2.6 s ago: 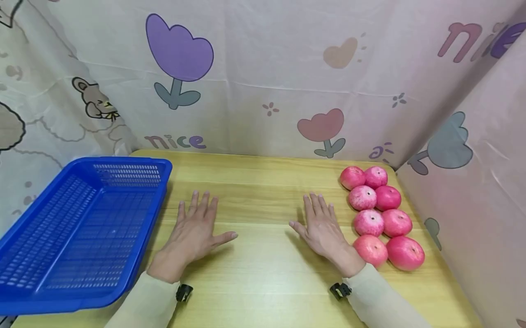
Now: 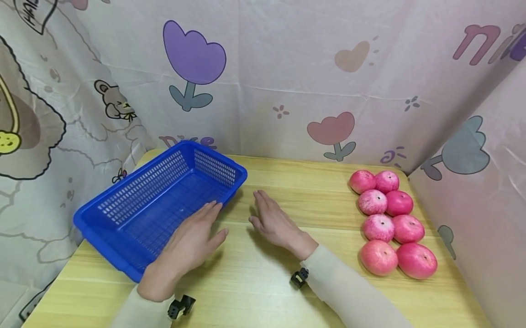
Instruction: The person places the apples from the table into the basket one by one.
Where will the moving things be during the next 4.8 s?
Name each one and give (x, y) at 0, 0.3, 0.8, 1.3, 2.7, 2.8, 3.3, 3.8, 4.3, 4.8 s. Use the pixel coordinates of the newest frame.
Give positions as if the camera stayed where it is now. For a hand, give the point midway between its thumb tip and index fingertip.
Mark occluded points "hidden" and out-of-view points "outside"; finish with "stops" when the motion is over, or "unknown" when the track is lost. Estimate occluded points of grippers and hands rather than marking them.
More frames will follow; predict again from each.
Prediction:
blue plastic basket: (162, 206) (178, 203) (193, 200) (195, 199) (237, 195) (241, 195) (256, 195) (269, 193) (276, 189) (276, 188)
left hand: (216, 218) (227, 222) (235, 229) (232, 227) (186, 210) (188, 210) (206, 205) (220, 199) (224, 193) (225, 192)
right hand: (247, 205) (248, 197) (249, 200) (257, 202) (288, 209) (289, 206) (301, 200) (313, 200) (319, 200) unknown

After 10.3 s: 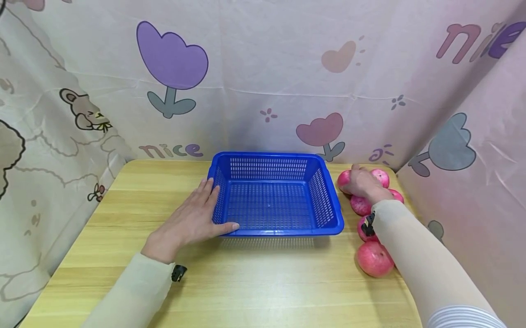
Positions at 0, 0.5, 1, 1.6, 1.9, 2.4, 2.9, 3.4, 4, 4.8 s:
red apple: (347, 181) (346, 183) (347, 175) (333, 160) (312, 159) (273, 157) (240, 168) (235, 180) stops
right hand: (346, 179) (344, 177) (344, 170) (327, 157) (306, 156) (265, 156) (231, 167) (226, 178) stops

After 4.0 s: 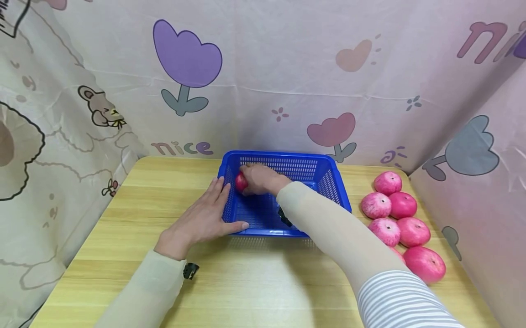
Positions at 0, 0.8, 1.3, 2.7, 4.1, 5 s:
right hand: (234, 181) (236, 178) (237, 178) (258, 163) (357, 156) (380, 169)

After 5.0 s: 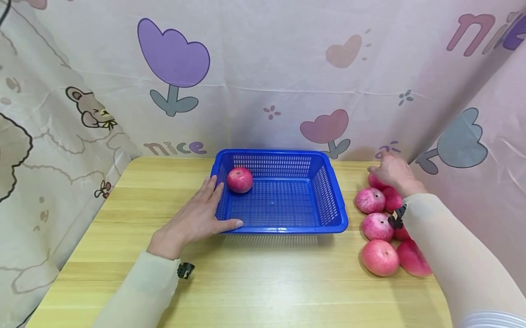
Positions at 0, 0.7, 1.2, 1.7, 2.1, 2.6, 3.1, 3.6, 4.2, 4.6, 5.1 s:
pink apple: (376, 180) (373, 179) (371, 178) (368, 179) (368, 174) (353, 161) (324, 155) (291, 161) (270, 172) (270, 176) (270, 180)

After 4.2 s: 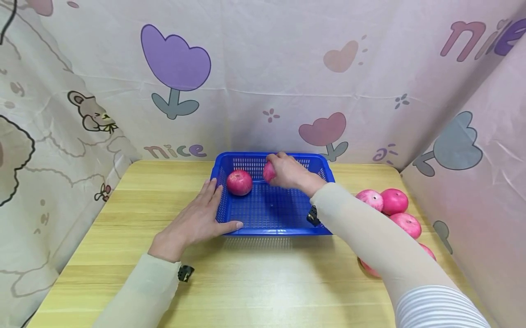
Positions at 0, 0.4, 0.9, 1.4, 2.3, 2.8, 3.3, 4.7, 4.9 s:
pink apple: (270, 173) (270, 177) (270, 181) stops
right hand: (264, 170) (265, 174) (265, 178) stops

